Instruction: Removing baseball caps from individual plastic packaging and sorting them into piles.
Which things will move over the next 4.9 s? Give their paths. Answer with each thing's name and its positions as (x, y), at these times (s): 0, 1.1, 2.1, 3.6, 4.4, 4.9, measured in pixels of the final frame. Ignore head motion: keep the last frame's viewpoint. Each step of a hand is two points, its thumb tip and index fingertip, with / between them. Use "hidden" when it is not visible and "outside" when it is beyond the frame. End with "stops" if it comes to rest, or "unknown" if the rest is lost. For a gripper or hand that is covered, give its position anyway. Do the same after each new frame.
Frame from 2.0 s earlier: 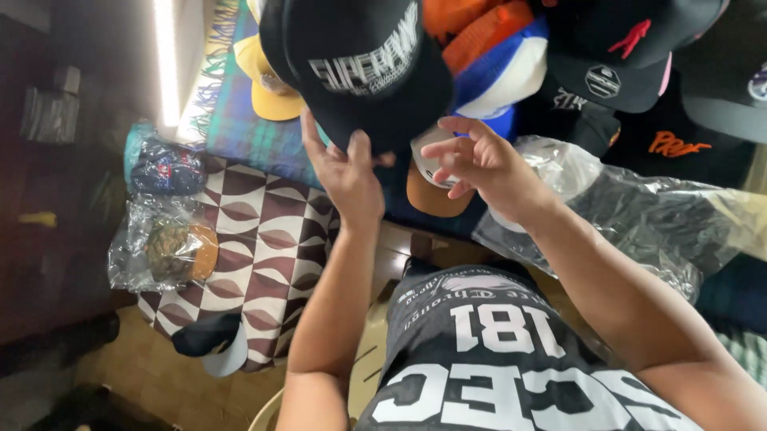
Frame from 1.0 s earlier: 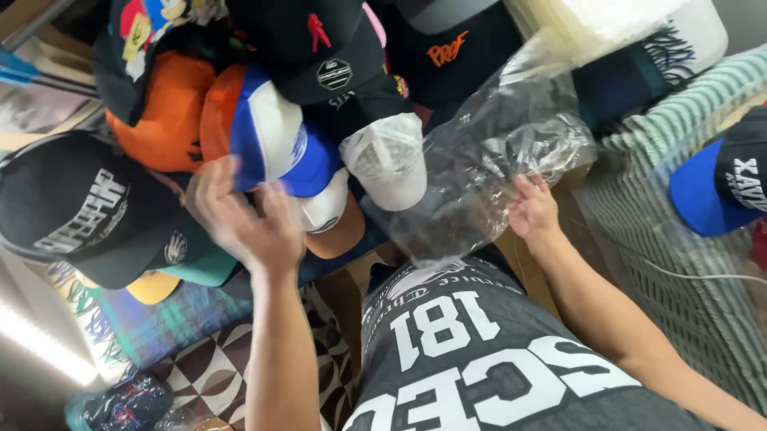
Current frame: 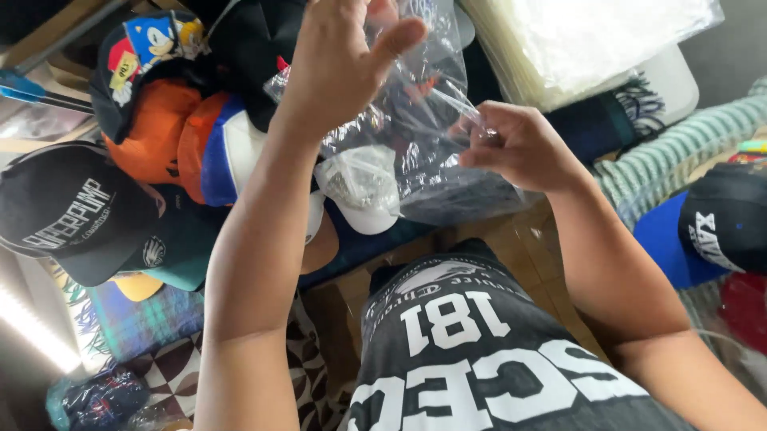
clear plastic bag: (413, 120) (392, 94) (324, 150) (356, 205) (469, 144) (576, 8)
left hand: (415, 34)/outside (213, 64)/(209, 77) (288, 188)/(263, 156) (237, 235)/(222, 211) (417, 167)/(364, 99) (585, 13)/outside
right hand: (457, 158)/(467, 147) (570, 92)/(628, 78) (479, 214)/(512, 221) (402, 221)/(405, 159) (611, 126)/(599, 123) (660, 19)/(654, 33)

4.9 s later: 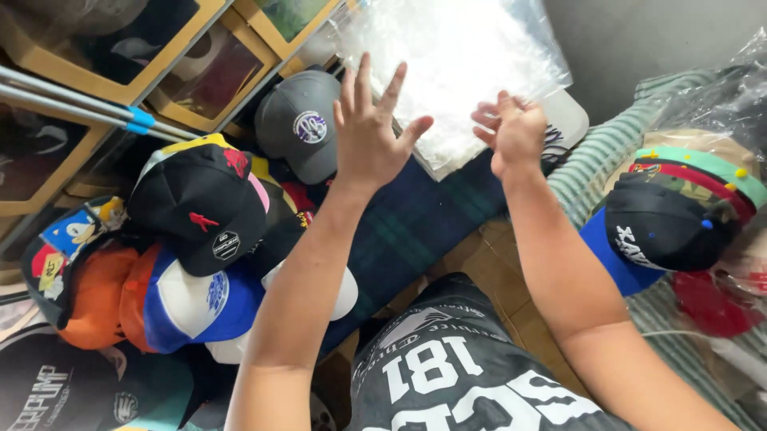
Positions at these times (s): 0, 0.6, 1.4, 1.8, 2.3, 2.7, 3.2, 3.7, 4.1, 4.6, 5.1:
clear plastic bag: (455, 72) (450, 70) (445, 83) stops
left hand: (430, 117)/(402, 64) (448, 130)/(419, 84) (462, 136)/(417, 78) (337, 296)/(341, 293) outside outside outside outside outside outside outside
right hand: (505, 91)/(507, 100) (546, 18)/(580, 46) (403, 31)/outside (350, 222)/(349, 223) (253, 342)/(254, 338) outside outside outside outside outside outside

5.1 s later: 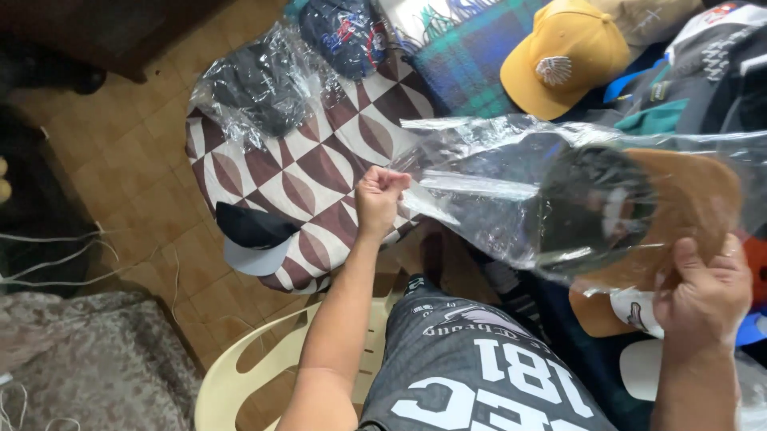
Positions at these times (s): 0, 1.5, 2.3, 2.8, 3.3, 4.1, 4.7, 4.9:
camouflage cap with tan brim: (629, 213) outside (543, 189) (562, 102) (549, 87) stops
clear plastic bag: (575, 204) outside hidden hidden hidden (677, 189) (733, 274) (763, 334)
left hand: (409, 175)/(401, 182) outside (570, 189)/(568, 176) (566, 65)/(564, 60) (638, 166)/(688, 111) (612, 134)/(586, 138) (668, 227)/(700, 212) (690, 248)/(701, 283)
right hand: (684, 235)/(698, 229) outside unknown

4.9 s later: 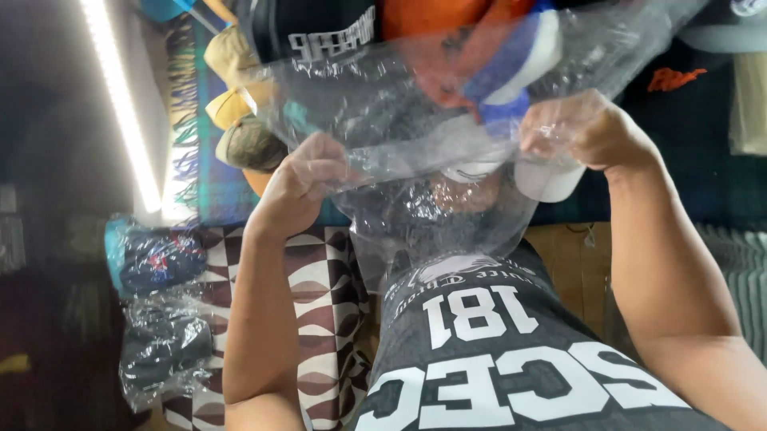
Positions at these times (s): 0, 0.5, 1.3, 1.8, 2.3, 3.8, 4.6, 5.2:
clear plastic bag: (443, 144) (527, 180) (706, 122) outside outside outside outside hidden
left hand: (330, 177)/(354, 186) (475, 150)/(491, 76) (710, 102)/(729, 13) outside outside outside (585, 228)/(586, 225) (435, 280)/(427, 269)
right hand: (544, 139)/(536, 146) (632, 155)/(644, 97) outside outside outside outside (643, 209)/(649, 184) (555, 213)/(564, 201)

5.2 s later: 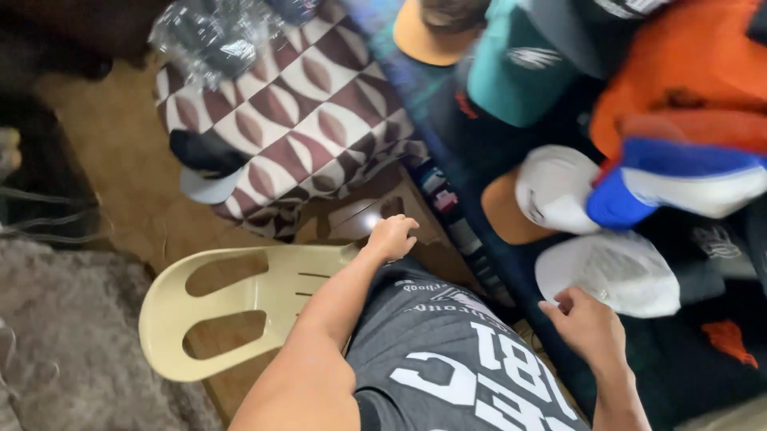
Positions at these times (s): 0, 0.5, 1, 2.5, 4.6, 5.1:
black cap with small pale logo: (219, 38) (219, 38) (219, 38) (553, 129) (437, 7) (432, 7)
clear plastic bag: (216, 42) (216, 42) (216, 42) (523, 89) hidden (632, 411)
left hand: (413, 237)/(417, 227) (277, 110)/(278, 114) (217, 59)/(240, 71) outside outside (507, 333)/(582, 337)
right hand: (543, 303)/(557, 307) (408, 196)/(416, 184) (388, 163)/(397, 153) (592, 113)/(604, 103) unknown

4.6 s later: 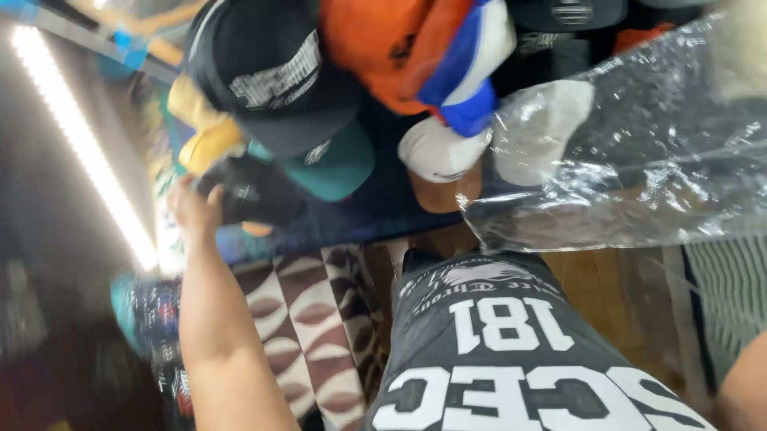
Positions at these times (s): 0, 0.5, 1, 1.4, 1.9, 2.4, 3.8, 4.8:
clear plastic bag: hidden (707, 162) (721, 115) (646, 95) (651, 66) (669, 35) outside outside
left hand: (218, 185)/(192, 178) (583, 267)/(613, 222) (687, 141)/(695, 104) (572, 23)/(581, 46) (595, 85)/(596, 19) (651, 74)/(650, 71) outside outside

